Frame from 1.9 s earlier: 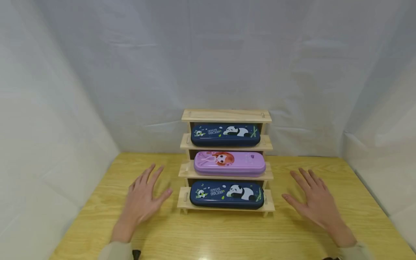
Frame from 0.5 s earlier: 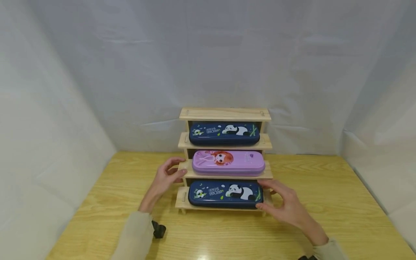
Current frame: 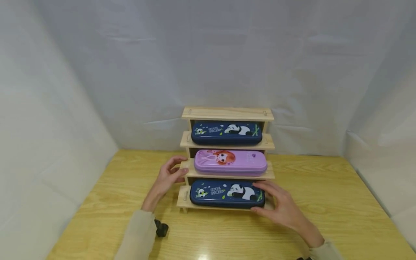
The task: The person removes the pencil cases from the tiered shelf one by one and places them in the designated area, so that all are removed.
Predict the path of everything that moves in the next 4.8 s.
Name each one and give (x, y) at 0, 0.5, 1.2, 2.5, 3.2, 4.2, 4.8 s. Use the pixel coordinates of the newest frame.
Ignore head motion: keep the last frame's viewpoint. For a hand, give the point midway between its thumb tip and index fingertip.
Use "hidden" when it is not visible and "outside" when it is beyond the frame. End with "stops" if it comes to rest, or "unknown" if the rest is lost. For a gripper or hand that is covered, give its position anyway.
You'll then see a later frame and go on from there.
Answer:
navy panda pencil case: (228, 194) (230, 195) (244, 199) (271, 198) (293, 202) (317, 194) (312, 180)
right hand: (245, 195) (247, 198) (256, 201) (282, 198) (306, 201) (328, 198) (320, 187)

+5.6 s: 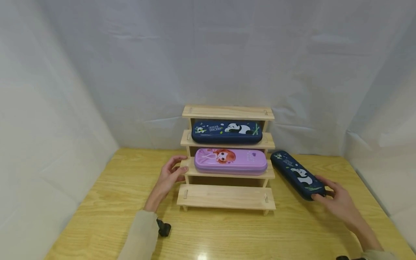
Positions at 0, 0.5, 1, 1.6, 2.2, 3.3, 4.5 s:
navy panda pencil case: (298, 175) (288, 178) (288, 177) stops
purple cartoon girl pencil case: (231, 160) (231, 160) (231, 160) (231, 160) (231, 160) (231, 161) (239, 174)
right hand: (304, 183) (290, 191) (291, 187) (278, 172) (259, 164) (252, 165) (248, 179)

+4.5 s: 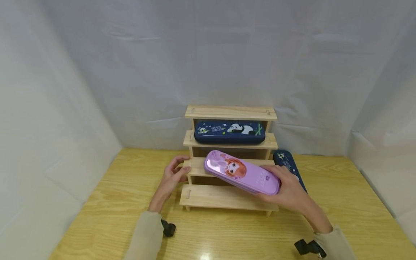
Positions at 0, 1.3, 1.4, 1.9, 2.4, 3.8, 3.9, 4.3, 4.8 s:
purple cartoon girl pencil case: (242, 174) (284, 181) (288, 182) (313, 182) (326, 178) (318, 175) stops
right hand: (251, 179) (292, 190) (296, 191) (321, 194) (328, 191) (317, 183) (316, 182) (305, 166) (281, 153)

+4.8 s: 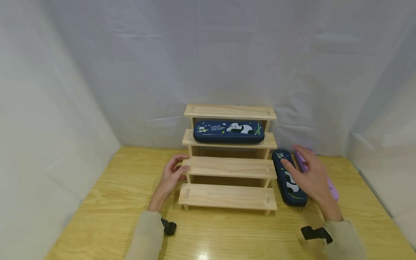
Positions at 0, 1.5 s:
right hand: (280, 153) (245, 131)

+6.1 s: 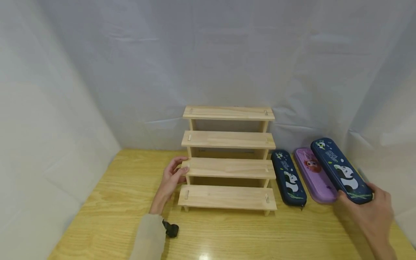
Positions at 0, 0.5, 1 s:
navy panda pencil case: (341, 170) (348, 175) (349, 178)

